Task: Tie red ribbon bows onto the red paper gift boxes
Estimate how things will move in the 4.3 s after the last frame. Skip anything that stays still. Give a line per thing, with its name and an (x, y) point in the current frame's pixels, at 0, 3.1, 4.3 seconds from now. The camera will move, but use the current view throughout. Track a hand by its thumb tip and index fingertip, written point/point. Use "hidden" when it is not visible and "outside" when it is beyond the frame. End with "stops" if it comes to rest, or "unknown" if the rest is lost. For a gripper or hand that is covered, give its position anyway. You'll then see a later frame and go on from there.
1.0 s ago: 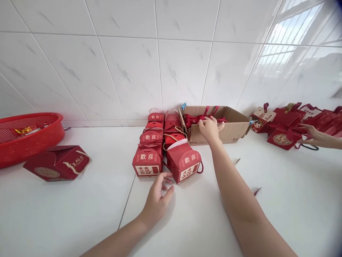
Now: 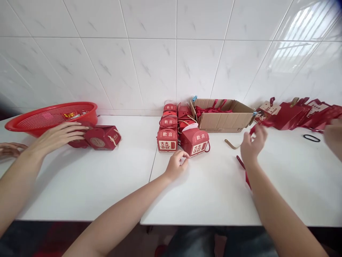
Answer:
red satin ribbon: (255, 131) (230, 142) (226, 123)
dark red gift box with beige cord handle: (103, 137) (146, 127) (161, 126)
left hand: (186, 160)/(190, 160) (179, 116)/(176, 111) (223, 121)/(220, 124)
right hand: (248, 132)/(255, 123) (226, 140)/(225, 143) (228, 113)/(243, 118)

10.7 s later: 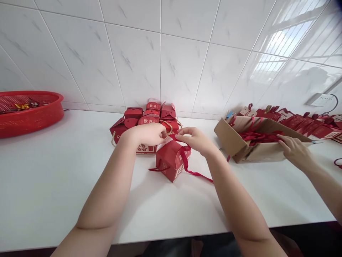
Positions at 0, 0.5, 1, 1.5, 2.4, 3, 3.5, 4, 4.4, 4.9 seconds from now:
red gift box with red cord handle: (171, 160) (171, 161) (172, 162) (172, 163) (174, 162) (174, 166) (175, 167) (174, 167) (176, 165) (179, 170)
red satin ribbon: (185, 158) (185, 158) (187, 160) (187, 160) (181, 147) (174, 148) (175, 149) (178, 147) (181, 146) (181, 152)
left hand: (168, 142)/(162, 144) (162, 143)/(162, 141) (163, 142)/(164, 143) (166, 139)/(161, 140) (129, 75)/(134, 82) (119, 71)/(126, 80) (130, 78)/(132, 76) (170, 87)/(169, 71) (176, 85)/(172, 76) (183, 87)/(176, 77)
right hand: (175, 136)/(180, 140) (172, 140)/(176, 144) (170, 140)/(177, 145) (169, 137)/(172, 144) (199, 151)/(198, 150) (216, 125)/(215, 127) (218, 128)/(210, 121) (223, 111)/(222, 121) (230, 95)/(222, 97) (220, 94)/(214, 97)

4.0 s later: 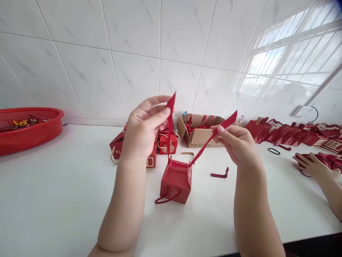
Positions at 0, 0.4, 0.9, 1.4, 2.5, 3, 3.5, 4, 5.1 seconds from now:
red gift box with red cord handle: (176, 182) (179, 181) (181, 186) stops
red satin ribbon: (180, 163) (183, 162) (183, 168) (186, 170) (193, 138) (191, 139) (189, 137) (191, 137) (184, 160)
left hand: (172, 111)/(172, 99) (178, 110)/(174, 102) (183, 111)/(177, 103) (185, 109)/(181, 109) (206, 128)/(200, 121) (191, 137)/(188, 145) (187, 132)/(190, 137) (192, 140)/(196, 134) (152, 148)/(148, 146)
right hand: (218, 128)/(218, 137) (223, 117)/(216, 118) (215, 116)/(209, 118) (216, 118)/(209, 122) (207, 123)/(201, 140) (205, 140)/(196, 144) (196, 137)/(194, 146) (194, 137)/(193, 147) (226, 160)/(217, 160)

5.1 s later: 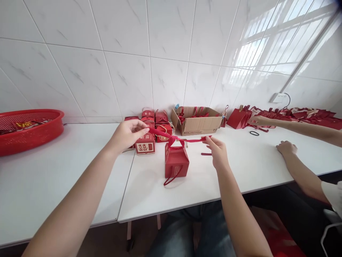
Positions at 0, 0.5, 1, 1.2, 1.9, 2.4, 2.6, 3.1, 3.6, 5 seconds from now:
red satin ribbon: (176, 138) (177, 152) (176, 150) (174, 150) (178, 152) (177, 145) stops
left hand: (151, 129)/(147, 130) (132, 152)/(130, 154) (132, 150)/(129, 154) (133, 154)/(129, 154) (171, 155)/(168, 151) (172, 155)/(166, 154) (175, 154)/(167, 150) (172, 138)/(167, 141) (167, 153)/(163, 152) (177, 144)/(176, 144)
right hand: (206, 136)/(202, 139) (224, 158)/(221, 161) (226, 144)/(223, 148) (218, 146)/(219, 149) (184, 157)/(191, 153) (185, 141)/(181, 143) (182, 141)/(177, 141) (178, 145)/(173, 145) (176, 145)/(174, 147) (175, 145)/(174, 149)

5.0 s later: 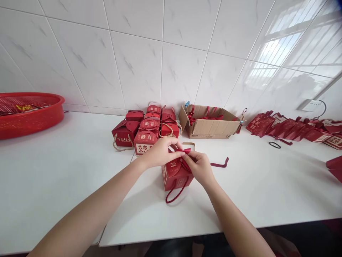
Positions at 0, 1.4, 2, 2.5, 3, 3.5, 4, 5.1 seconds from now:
red gift box with red cord handle: (177, 173) (176, 177) (175, 180) (174, 178) (176, 183) (177, 184) (177, 185) (174, 186)
red satin ribbon: (183, 154) (178, 159) (178, 161) (178, 159) (178, 165) (179, 167) (179, 168) (175, 172)
left hand: (186, 153)/(184, 152) (172, 160)/(174, 160) (173, 160)/(175, 161) (176, 164)/(174, 164) (173, 164)/(175, 165) (174, 165)/(177, 165) (178, 166)/(181, 162) (170, 159)/(171, 154)
right hand: (182, 153)/(180, 158) (179, 160)/(178, 163) (179, 160)/(179, 169) (179, 159)/(176, 166) (187, 157)/(186, 159) (189, 172)/(194, 177) (181, 162)/(182, 162) (180, 171)/(183, 166)

